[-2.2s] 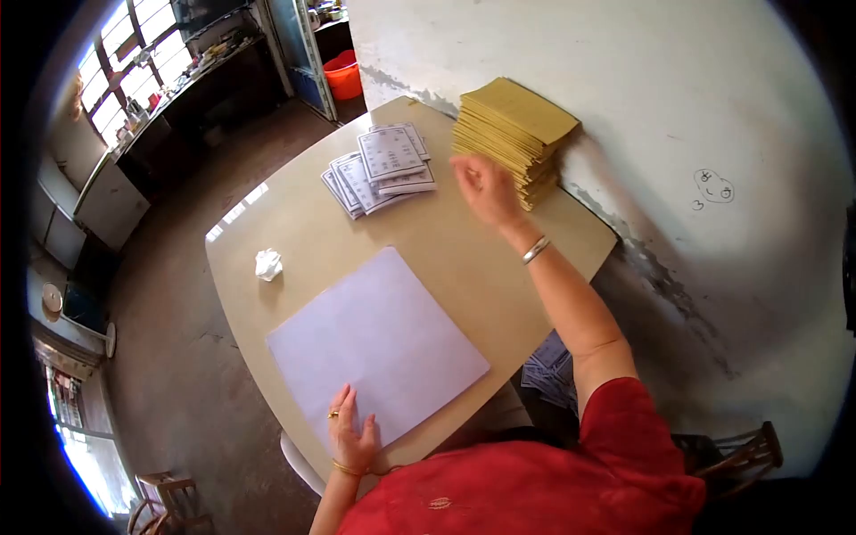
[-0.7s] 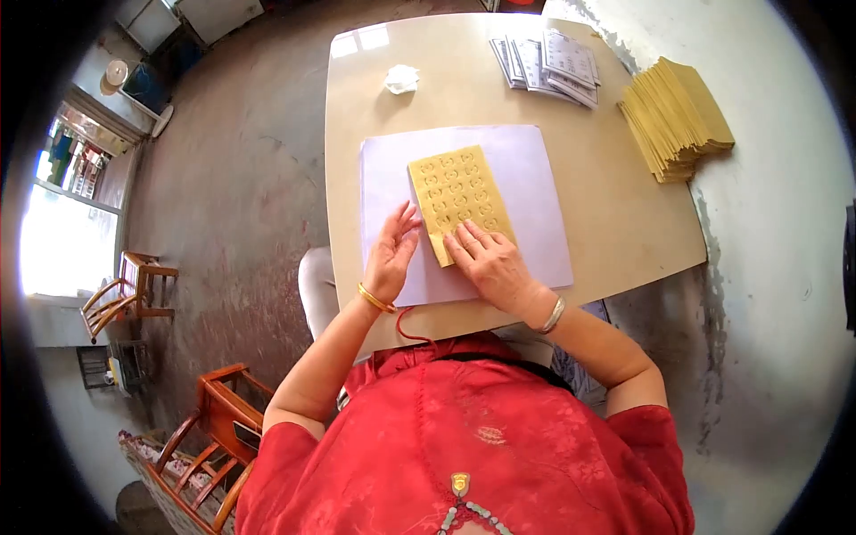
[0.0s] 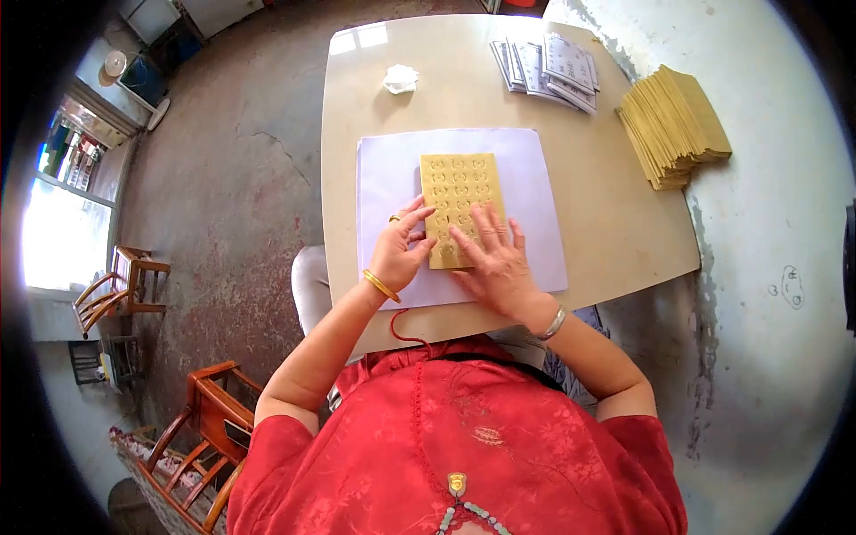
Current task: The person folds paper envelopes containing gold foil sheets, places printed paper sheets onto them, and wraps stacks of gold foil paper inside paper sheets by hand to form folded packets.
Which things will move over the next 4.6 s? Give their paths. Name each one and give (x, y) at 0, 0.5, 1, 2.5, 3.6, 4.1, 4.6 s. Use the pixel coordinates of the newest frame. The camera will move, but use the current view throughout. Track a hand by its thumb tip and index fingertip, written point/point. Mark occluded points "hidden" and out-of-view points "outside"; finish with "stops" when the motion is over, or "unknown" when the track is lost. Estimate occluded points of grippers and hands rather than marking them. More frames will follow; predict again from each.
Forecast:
left hand: (431, 240)/(434, 207) (432, 239)/(443, 219) (437, 246)/(445, 225) (478, 246)/(477, 203) (472, 246)/(468, 217) (481, 242)/(477, 199) (479, 242)/(477, 198)
right hand: (460, 271)/(454, 226) (469, 267)/(481, 212) (470, 266)/(480, 217) (476, 260)/(484, 217) (494, 261)/(491, 224) (495, 262)/(492, 224) (546, 207)/(536, 177)

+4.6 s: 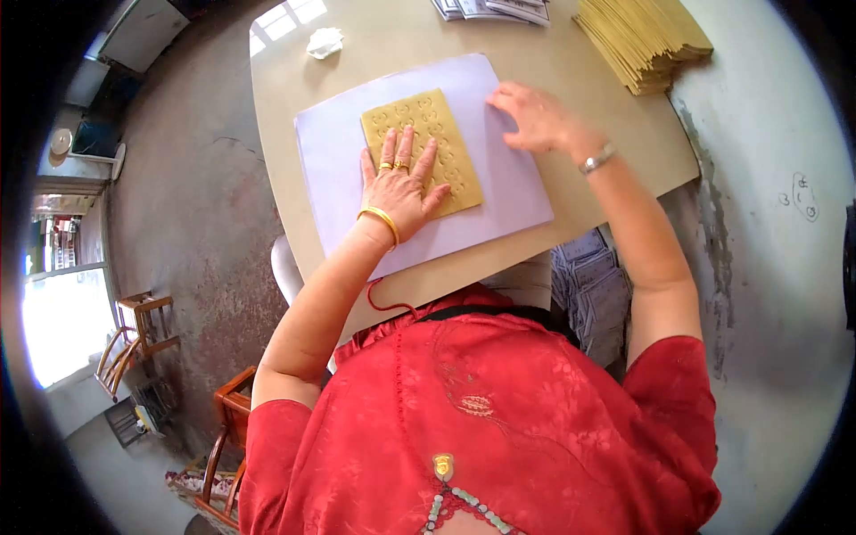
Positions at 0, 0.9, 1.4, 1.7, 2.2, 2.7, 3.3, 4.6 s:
small bundle of gold foil paper: (423, 150) (421, 147) (400, 133) (386, 126) (374, 129) (376, 127) (373, 127) hidden
white wrapping sheet with red stamp: (421, 163) (424, 161) (407, 163) (394, 168) (417, 156) (425, 162) (419, 163) (418, 160)
right hand: (510, 133)/(491, 102) (496, 105)/(498, 99) (458, 140)/(457, 128) (428, 143)/(427, 137) (452, 248)/(446, 240) (435, 111)/(427, 82) (460, 174)/(460, 130) (460, 183)/(456, 138)

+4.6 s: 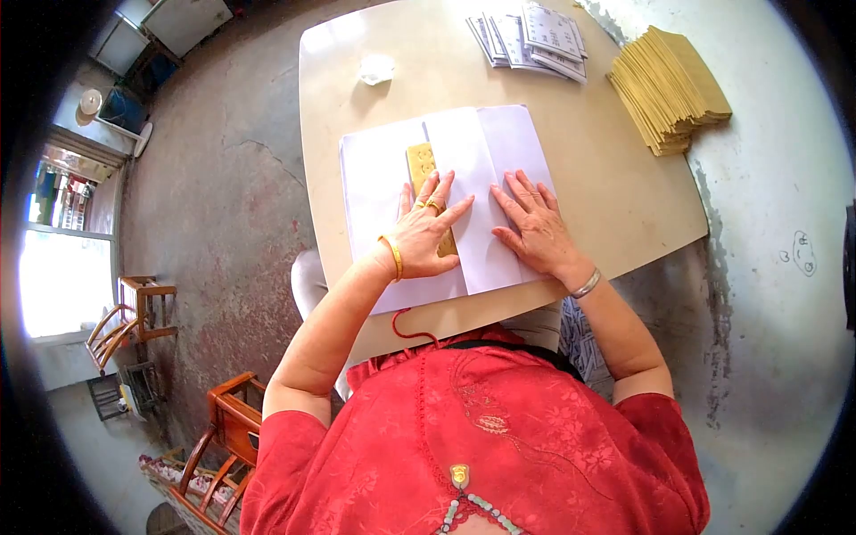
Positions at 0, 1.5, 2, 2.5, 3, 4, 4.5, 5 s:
small bundle of gold foil paper: hidden (422, 172) (428, 191) hidden hidden hidden hidden hidden
white wrapping sheet with red stamp: (455, 201) (451, 198) (416, 194) (451, 205) (455, 204) (453, 201) (454, 198) (445, 171)
right hand: (494, 229)/(495, 186) (476, 168)/(478, 171) (486, 164)/(502, 176) (473, 169)/(482, 169) (474, 170)/(483, 172) (460, 179)/(481, 173) (462, 180)/(481, 173) (467, 173)/(470, 155)

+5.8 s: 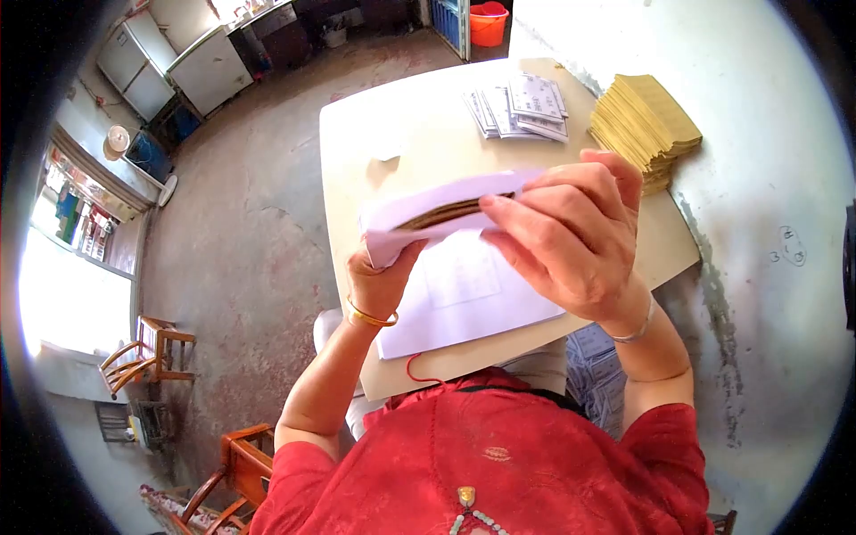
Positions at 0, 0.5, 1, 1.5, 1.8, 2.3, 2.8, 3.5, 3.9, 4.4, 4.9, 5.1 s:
small bundle of gold foil paper: (448, 213) (418, 255) (422, 236) hidden hidden hidden hidden hidden (457, 238) hidden hidden hidden
white wrapping sheet with red stamp: (452, 214) (442, 265) (439, 253) (447, 257) (439, 254) (427, 239) (434, 226) (445, 232) (454, 250) (463, 290) (465, 303) (462, 305)
left hand: (418, 245)/(411, 231) (412, 259)/(413, 238) (405, 257)/(410, 245) (414, 255)/(417, 238) (416, 254)/(419, 238) (423, 257)/(422, 253) (433, 256)/(430, 248) (447, 270)/(440, 267) (447, 280)/(442, 257) (457, 302)/(457, 285) (457, 321)/(460, 294) (456, 323)/(461, 295)
right hand: (503, 232)/(496, 215) (490, 291)/(481, 264) (485, 280)/(469, 246) (483, 276)/(456, 251) (482, 274)/(482, 262) (447, 232)/(447, 216) (453, 258)/(447, 218) (439, 285)/(455, 269) (498, 208)/(485, 164) (494, 245)/(461, 232) (511, 257)/(473, 251) (513, 261)/(464, 258)

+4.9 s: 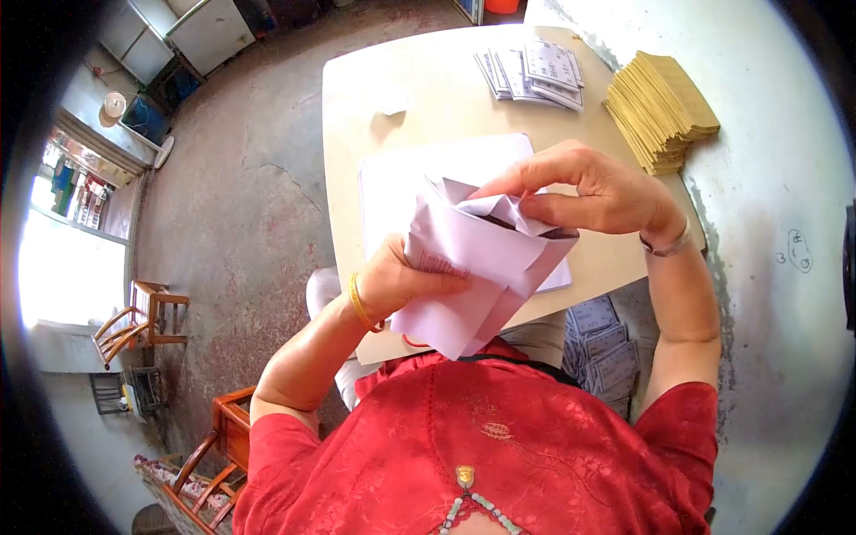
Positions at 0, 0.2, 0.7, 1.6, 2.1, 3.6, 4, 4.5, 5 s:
white wrapping sheet with red stamp: (475, 265) (471, 267) (473, 269) (475, 259) (450, 242) (433, 173) (461, 196) (456, 204) (444, 239)
left hand: (463, 284)/(467, 255) (462, 286)/(468, 256) (459, 293)/(466, 273) (445, 249)/(452, 229) (430, 186)/(437, 182) (445, 215)/(445, 200) (447, 242)/(449, 229) (415, 233)/(418, 221) (409, 234)/(417, 217)
right hand: (531, 216)/(489, 208) (532, 222)/(479, 214) (529, 260)/(509, 256) (517, 213)/(525, 199) (510, 206)/(515, 203) (499, 213)/(495, 190) (479, 229)/(472, 216) (523, 223)/(528, 202) (503, 276)/(491, 251)

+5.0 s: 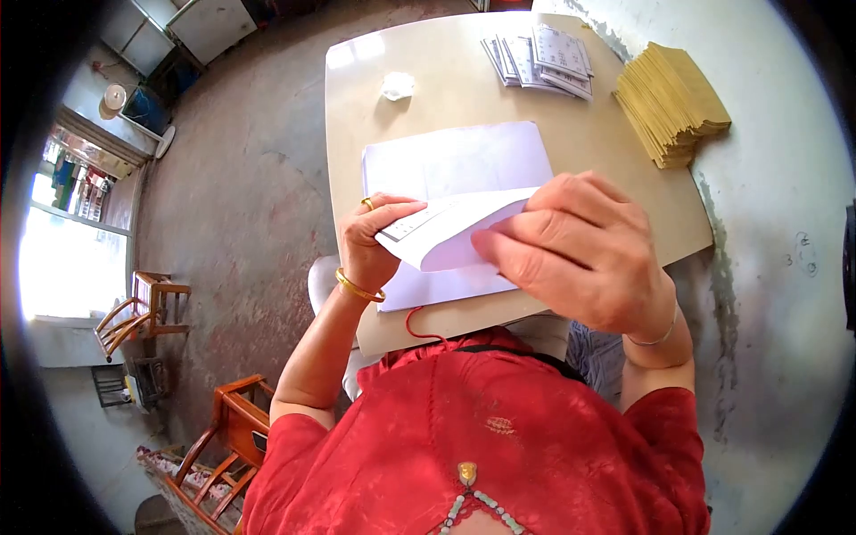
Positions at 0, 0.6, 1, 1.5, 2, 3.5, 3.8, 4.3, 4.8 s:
small bundle of gold foil paper: (443, 208) (437, 218) (477, 198) (472, 207) hidden hidden hidden (473, 174) hidden
white wrapping sheet with red stamp: (452, 230) (452, 246) (447, 244) (447, 245) (457, 237) (457, 200) (443, 197) (459, 187) (467, 191)
left hand: (414, 223)/(423, 205) (418, 227)/(422, 203) (421, 229)/(426, 205) (419, 231)/(425, 210) (423, 230)/(430, 214) (450, 230)/(448, 219) (446, 223)/(448, 213) (449, 223)/(451, 212) (450, 232)/(453, 221)
right hand: (515, 272)/(504, 245) (514, 275)/(500, 232) (517, 285)/(500, 239) (506, 281)/(483, 248) (492, 273)/(498, 240) (491, 213)/(492, 196) (474, 189)/(473, 174) (481, 245)/(483, 221) (469, 244)/(467, 236)

